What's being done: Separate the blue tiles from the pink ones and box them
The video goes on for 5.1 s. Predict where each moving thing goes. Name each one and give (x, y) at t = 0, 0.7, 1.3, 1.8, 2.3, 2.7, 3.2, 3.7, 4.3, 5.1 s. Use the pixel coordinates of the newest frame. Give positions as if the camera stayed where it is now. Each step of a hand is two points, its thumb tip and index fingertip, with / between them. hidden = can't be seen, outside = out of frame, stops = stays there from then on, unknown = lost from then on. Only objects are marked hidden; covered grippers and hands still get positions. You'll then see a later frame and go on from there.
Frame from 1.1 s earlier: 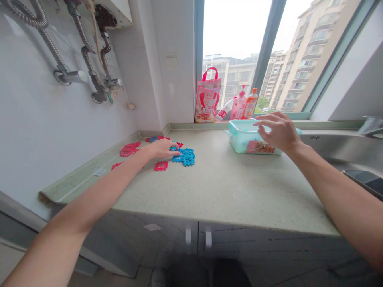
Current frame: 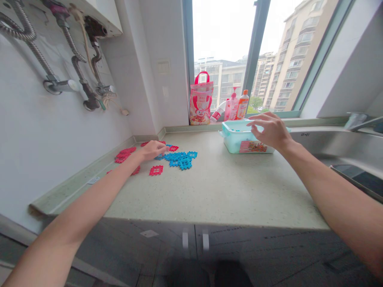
bunch of blue tiles: (180, 159) (183, 166) (183, 166) (183, 166) (199, 165) (198, 165) (196, 164) (194, 163) stops
pink square tile: (156, 171) (156, 171) (156, 171) (143, 172) stops
pink square tile: (174, 148) (178, 150) (163, 153) (146, 156) stops
left hand: (168, 147)/(167, 153) (177, 147)/(176, 148) unknown
right hand: (253, 126)/(248, 127) (248, 126)/(243, 127) (202, 163)/(195, 158) (208, 156)/(201, 150) (211, 168)/(202, 163) (220, 163)/(210, 157) (211, 165)/(204, 160) (209, 160)/(205, 156) (207, 150)/(203, 146) (210, 156)/(205, 151)

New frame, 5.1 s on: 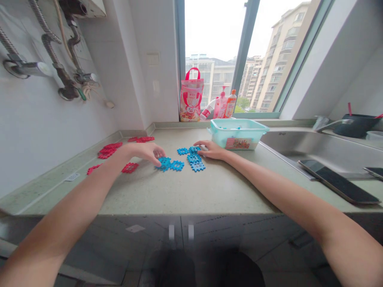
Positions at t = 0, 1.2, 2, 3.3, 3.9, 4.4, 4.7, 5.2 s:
bunch of blue tiles: (180, 161) (188, 158) (186, 159) (185, 158) (185, 156) (182, 153) stops
left hand: (159, 167)/(165, 161) (178, 168)/(179, 157) (178, 167)/(179, 160) (180, 156)/(180, 149) (178, 159)/(179, 145) (181, 162)/(182, 144) (183, 160)/(183, 149) (180, 161)/(180, 149)
right hand: (198, 153)/(193, 148) (195, 153)/(194, 149) (196, 155)/(187, 148) (196, 161)/(189, 158) (191, 158)/(189, 151) (184, 158)/(181, 151) (183, 156)/(180, 149) (201, 163)/(193, 159)

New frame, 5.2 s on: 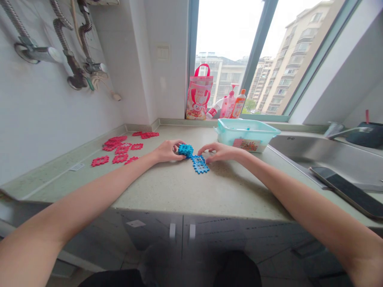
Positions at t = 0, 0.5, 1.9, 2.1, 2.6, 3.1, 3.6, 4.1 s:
bunch of blue tiles: (186, 151) (185, 149) (184, 148) (184, 148) (191, 153) (190, 152) (190, 153) (194, 156)
left hand: (185, 158)/(185, 146) (184, 157)/(184, 142) (184, 157)/(183, 138) (185, 157)/(184, 138) (191, 162)/(192, 140) (191, 162)/(193, 140) (178, 163)/(183, 144) (180, 151)/(181, 145)
right hand: (206, 162)/(198, 157) (207, 159)/(202, 155) (206, 168)/(199, 162) (204, 160)/(200, 155) (198, 153)/(197, 146) (193, 159)/(186, 142) (185, 162)/(179, 149) (195, 162)/(186, 153)

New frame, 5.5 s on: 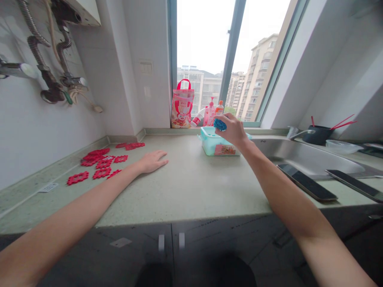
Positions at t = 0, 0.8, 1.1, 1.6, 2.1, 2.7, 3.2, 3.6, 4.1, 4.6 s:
bunch of blue tiles: (220, 124) (220, 136) stops
right hand: (217, 129)/(213, 119) (224, 129)/(226, 124) (224, 127)/(222, 128) (230, 127)/(233, 131) (221, 132)/(225, 138) (212, 134)/(211, 131) (212, 134)/(216, 143) (212, 135)/(214, 138) (216, 136)/(223, 141) (215, 132)/(214, 134)

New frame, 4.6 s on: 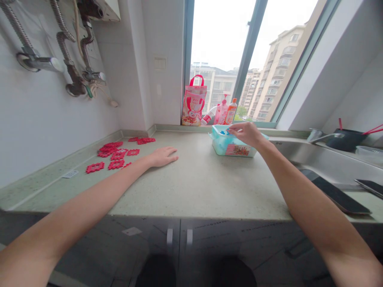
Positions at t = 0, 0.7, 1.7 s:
blue square tile: (228, 132) (194, 149) (193, 156)
left hand: (178, 158)/(178, 152) (185, 154)/(184, 155) (176, 154)/(173, 148)
right hand: (229, 130)/(227, 132) (195, 146)/(195, 147) (192, 160)/(188, 156)

